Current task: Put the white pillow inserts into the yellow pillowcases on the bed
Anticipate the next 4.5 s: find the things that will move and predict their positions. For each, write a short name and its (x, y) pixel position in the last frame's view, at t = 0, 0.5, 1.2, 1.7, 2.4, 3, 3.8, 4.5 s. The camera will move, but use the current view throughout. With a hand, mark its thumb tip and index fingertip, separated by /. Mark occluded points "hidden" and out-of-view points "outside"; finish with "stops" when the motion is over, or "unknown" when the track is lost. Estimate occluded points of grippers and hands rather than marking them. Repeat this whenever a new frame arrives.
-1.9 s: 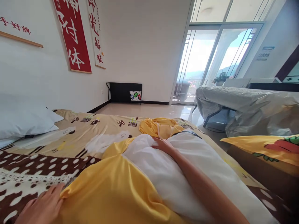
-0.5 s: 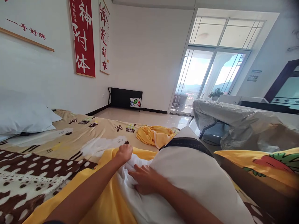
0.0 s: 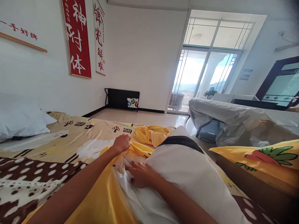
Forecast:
white pillow insert with dark stripe: (180, 177) (183, 179) (181, 178) (184, 178) (188, 167) (193, 173) (200, 173) (200, 173)
yellow pillowcase with rabbit and carrots: (100, 193) (100, 186) (107, 184) (112, 175) (125, 162) (123, 172) (131, 166) (128, 163)
left hand: (131, 143)/(128, 142) (141, 159)/(144, 156) (119, 167)/(120, 164) (116, 140)/(117, 142) (114, 152)/(117, 152) (105, 162)/(115, 164) (131, 145)/(134, 149) (129, 136)/(126, 142)
right hand: (132, 183)/(125, 172) (137, 167)/(134, 165) (134, 153)/(138, 159) (151, 136)/(154, 142) (161, 132)/(162, 137) (132, 146)/(134, 148) unknown

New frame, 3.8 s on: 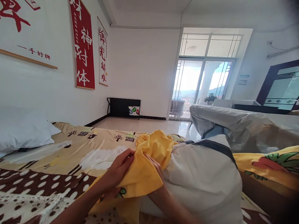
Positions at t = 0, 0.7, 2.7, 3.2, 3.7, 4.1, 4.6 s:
white pillow insert with dark stripe: (196, 180) (196, 180) (196, 180) (196, 180) (196, 180) (199, 188) (175, 189)
yellow pillowcase with rabbit and carrots: (135, 174) (132, 172) (124, 178) (124, 180) (125, 177) (115, 170) (83, 167)
left hand: (135, 154)/(138, 157) (133, 145)/(129, 151) (102, 158)/(100, 164) unknown

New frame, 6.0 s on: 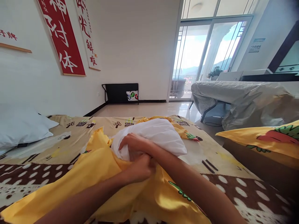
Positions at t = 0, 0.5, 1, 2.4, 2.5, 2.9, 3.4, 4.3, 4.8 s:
white pillow insert with dark stripe: (152, 137) (163, 154) (163, 161) (166, 172) (165, 173) (162, 180) (104, 106) (144, 181) (145, 180)
yellow pillowcase with rabbit and carrots: hidden (110, 183) (106, 178) (96, 166) (96, 168) (91, 165) (170, 62) (144, 148) (147, 171)
right hand: (130, 145)/(122, 150) (145, 188)/(140, 194) (133, 148)/(137, 143) (179, 155)/(188, 133) unknown

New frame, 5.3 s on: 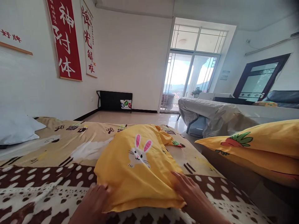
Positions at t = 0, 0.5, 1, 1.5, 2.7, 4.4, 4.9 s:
white pillow insert with dark stripe: (136, 176) (136, 175) (136, 174) (135, 174) (137, 174) (136, 156) (132, 157)
yellow pillowcase with rabbit and carrots: (138, 168) (136, 151) (135, 146) (135, 143) (136, 137) stops
left hand: (104, 203)/(115, 187) (108, 163)/(113, 160) unknown
right hand: (186, 200)/(172, 189) (169, 169)/(157, 157) unknown

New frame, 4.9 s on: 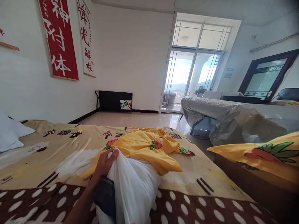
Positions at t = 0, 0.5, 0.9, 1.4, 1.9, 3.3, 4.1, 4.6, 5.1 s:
white pillow insert with dark stripe: (130, 187) (135, 182) (131, 186) (129, 187) (128, 188) (144, 188) (146, 192) (138, 204) (132, 209)
yellow pillowcase with rabbit and carrots: (135, 149) (135, 149) (135, 149) (132, 150) hidden (138, 151) (132, 153) (131, 154) (122, 158)
left hand: (119, 151)/(115, 158) (128, 154)/(123, 164) (115, 150)/(117, 155) (124, 164)/(125, 161) unknown

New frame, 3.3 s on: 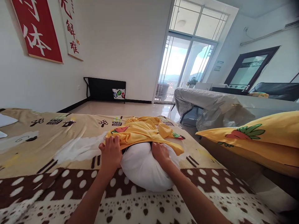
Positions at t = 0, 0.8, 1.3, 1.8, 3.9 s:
white pillow insert with dark stripe: (146, 166) (151, 168) (146, 176) (142, 179) (188, 112)
yellow pillowcase with rabbit and carrots: (140, 135) (137, 136) (134, 138) (126, 142) (130, 99)
left hand: (115, 146)/(118, 141) (136, 152)/(138, 154) (129, 152)/(127, 147) (115, 161)/(116, 161) (206, 84)/(213, 91)
right hand: (154, 147)/(154, 147) (138, 161)/(134, 149) (147, 178)/(142, 153) (159, 173)/(154, 157) (159, 107)/(154, 92)

